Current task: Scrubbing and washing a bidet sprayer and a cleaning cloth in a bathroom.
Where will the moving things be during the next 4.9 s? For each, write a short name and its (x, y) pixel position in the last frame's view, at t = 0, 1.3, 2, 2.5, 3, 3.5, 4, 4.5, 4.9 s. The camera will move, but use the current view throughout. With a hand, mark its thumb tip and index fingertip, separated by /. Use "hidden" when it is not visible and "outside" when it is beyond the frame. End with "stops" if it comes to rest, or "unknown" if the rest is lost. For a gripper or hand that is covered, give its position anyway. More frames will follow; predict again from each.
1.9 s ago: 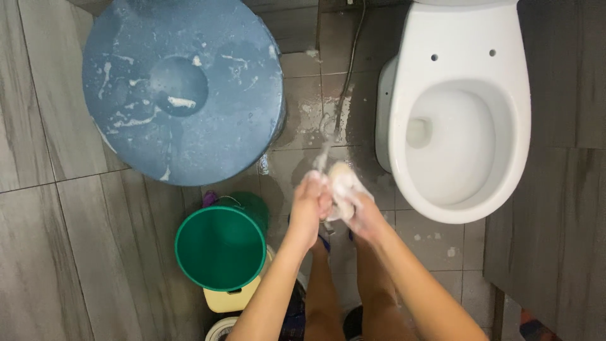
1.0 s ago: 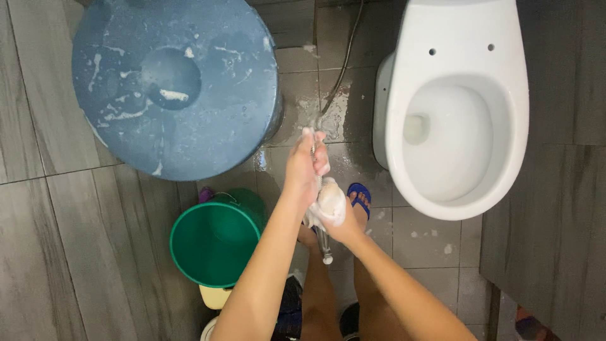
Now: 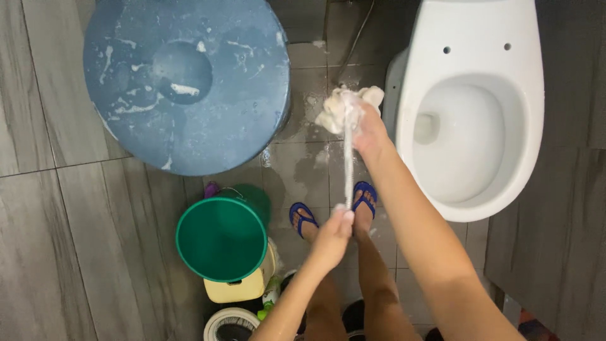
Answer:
soapy cream cleaning cloth: (345, 107) (343, 145) (379, 151) (361, 124) (349, 142) (349, 103) (330, 124) (331, 95) (335, 92)
chrome bidet sprayer with hose: (348, 189) (334, 180) (299, 168) (348, 191) (313, 161) (347, 153) (312, 150) (306, 152) (310, 147)
left hand: (350, 215)/(351, 217) (329, 185)/(335, 202) (332, 196)/(335, 201) (340, 223)/(341, 231) (342, 166)/(347, 173) (347, 179)/(342, 177) (327, 154)/(331, 152) (334, 154)/(332, 151) (322, 156)/(328, 160)
right hand: (342, 92)/(341, 98) (347, 132)/(343, 130) (387, 137)/(372, 144) (369, 109)/(362, 110) (348, 134)/(340, 136) (350, 93)/(343, 89) (323, 139)/(321, 134) (335, 95)/(327, 89) (344, 74)/(340, 87)

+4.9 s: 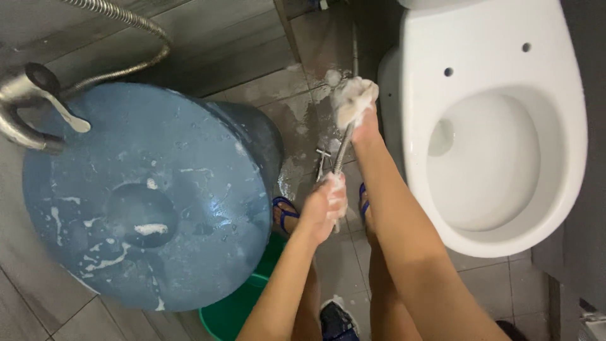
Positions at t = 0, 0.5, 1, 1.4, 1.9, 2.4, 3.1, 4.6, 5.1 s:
soapy cream cleaning cloth: (353, 99) (328, 143) (326, 84) (318, 83) (329, 86) (376, 36) (330, 72) (330, 78) (323, 133)
chrome bidet sprayer with hose: (321, 167) (326, 174) (305, 160) (292, 168) (292, 156) (310, 161) (300, 154) (295, 156) (299, 148)
left hand: (334, 177)/(341, 182) (330, 178)/(332, 172) (332, 192)/(327, 180) (322, 147)/(332, 163) (322, 115)/(326, 126) (345, 125)/(348, 137) (333, 105)/(340, 110) (320, 125)/(323, 125) (322, 165)/(331, 164)
right hand: (365, 76)/(359, 94) (317, 146)/(316, 128) (316, 95)/(318, 69) (318, 86)/(321, 71) (344, 65)/(338, 65) (368, 37)/(370, 31) (333, 69)/(337, 56) (329, 82)/(339, 66) (317, 143)/(321, 117)

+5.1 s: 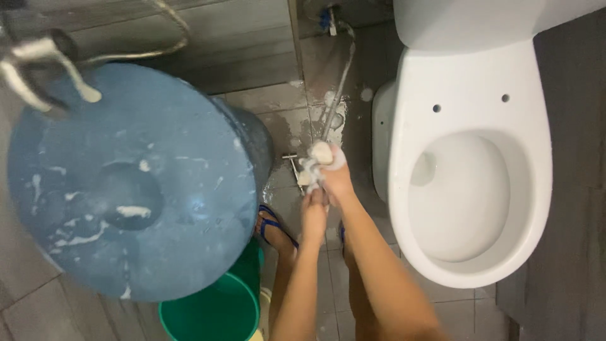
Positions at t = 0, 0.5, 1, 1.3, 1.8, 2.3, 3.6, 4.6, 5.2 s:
soapy cream cleaning cloth: (319, 160) (348, 176) (365, 224) (353, 237) (331, 306) (322, 279) (345, 255) (304, 269) (231, 182)
chrome bidet sprayer with hose: (295, 171) (308, 172) (310, 209) (335, 241) (320, 257) (305, 239) (350, 318) (308, 285) (319, 254)
left hand: (315, 189)/(324, 189) (334, 204)/(337, 214) (347, 236)/(346, 220) (350, 236)/(342, 224) (329, 252)/(330, 237) (323, 246)/(323, 228) (346, 277)/(347, 255) (298, 235)/(305, 234) (311, 203)/(328, 205)
right hand: (313, 169)/(317, 145) (353, 160)/(346, 155) (378, 189)/(357, 186) (366, 198)/(358, 189) (338, 275)/(357, 230) (312, 259)/(334, 213) (348, 229)/(351, 210) (316, 236)/(325, 214) (252, 174)/(257, 152)

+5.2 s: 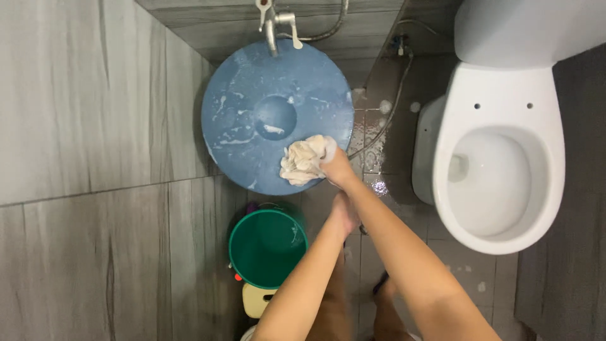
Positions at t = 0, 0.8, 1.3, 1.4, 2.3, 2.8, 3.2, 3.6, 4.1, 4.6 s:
soapy cream cleaning cloth: (305, 159) (292, 151) (292, 151) (292, 151) hidden hidden hidden hidden hidden hidden
chrome bidet sprayer with hose: (361, 225) (419, 247) outside outside (567, 338) (534, 310) (507, 298) (505, 294) (503, 293) (524, 316)
left hand: (350, 184)/(364, 185) (401, 227)/(406, 230) (484, 334)/(469, 332) outside/(517, 340) outside/(561, 340) (524, 316)/(518, 308) (490, 301)/(493, 295) (501, 299)/(517, 298) (501, 298)/(504, 297) (509, 320)/(508, 316)
right hand: (310, 159)/(313, 141) (431, 265)/(442, 251) outside outside outside (556, 317)/(548, 314) (544, 313)/(536, 309) (519, 296)/(516, 295) (512, 296)/(512, 293) (544, 333)/(534, 322)

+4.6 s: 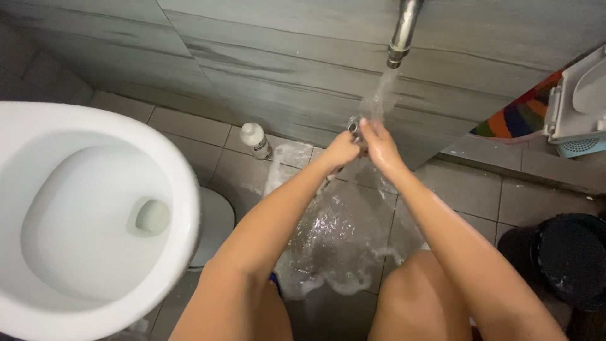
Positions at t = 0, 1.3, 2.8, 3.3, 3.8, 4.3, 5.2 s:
chrome bidet sprayer with hose: (355, 133) (366, 146) (359, 136) (349, 148) (359, 143) (366, 126) (361, 123)
left hand: (367, 148)/(366, 146) (373, 165)/(360, 160) (340, 114)/(364, 136) (348, 133)/(343, 159) (363, 166)/(365, 160) (372, 138)/(369, 122) (372, 138)/(377, 130)
right hand: (364, 121)/(361, 124) (360, 137)/(363, 134) (338, 161)/(341, 135) (361, 130)/(365, 114) (349, 116)/(358, 137) (365, 118)/(359, 126) (353, 126)/(361, 120)

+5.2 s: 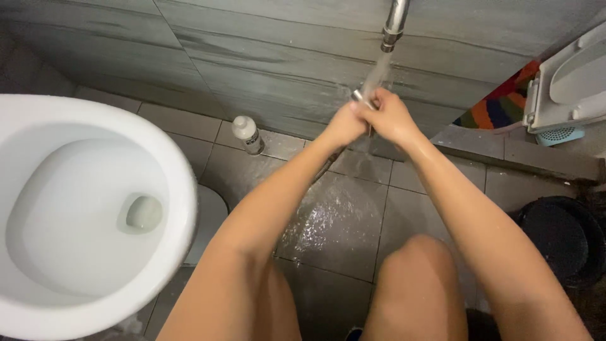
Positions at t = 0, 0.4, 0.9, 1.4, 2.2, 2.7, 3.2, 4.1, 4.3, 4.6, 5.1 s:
chrome bidet sprayer with hose: (361, 106) (372, 109) (370, 104) (351, 111) (348, 130) (348, 127) (350, 123) (342, 130) (363, 110) (353, 119) (358, 125)
left hand: (371, 123)/(376, 115) (336, 153)/(334, 151) (362, 136)/(353, 135) (366, 115)/(369, 113) (372, 110)/(374, 103) (370, 128)/(369, 130) (368, 120)/(366, 118) (369, 117)/(375, 106) (375, 128)/(368, 122) (320, 162)/(315, 159) (365, 141)/(368, 127)
right hand: (354, 108)/(361, 103) (385, 79)/(390, 80) (379, 77)/(383, 77) (337, 92)/(356, 91) (355, 85)/(359, 106) (355, 91)/(358, 93) (354, 81)/(361, 99) (347, 94)/(360, 97) (361, 85)/(368, 88) (367, 86)/(372, 80) (347, 82)/(350, 99)

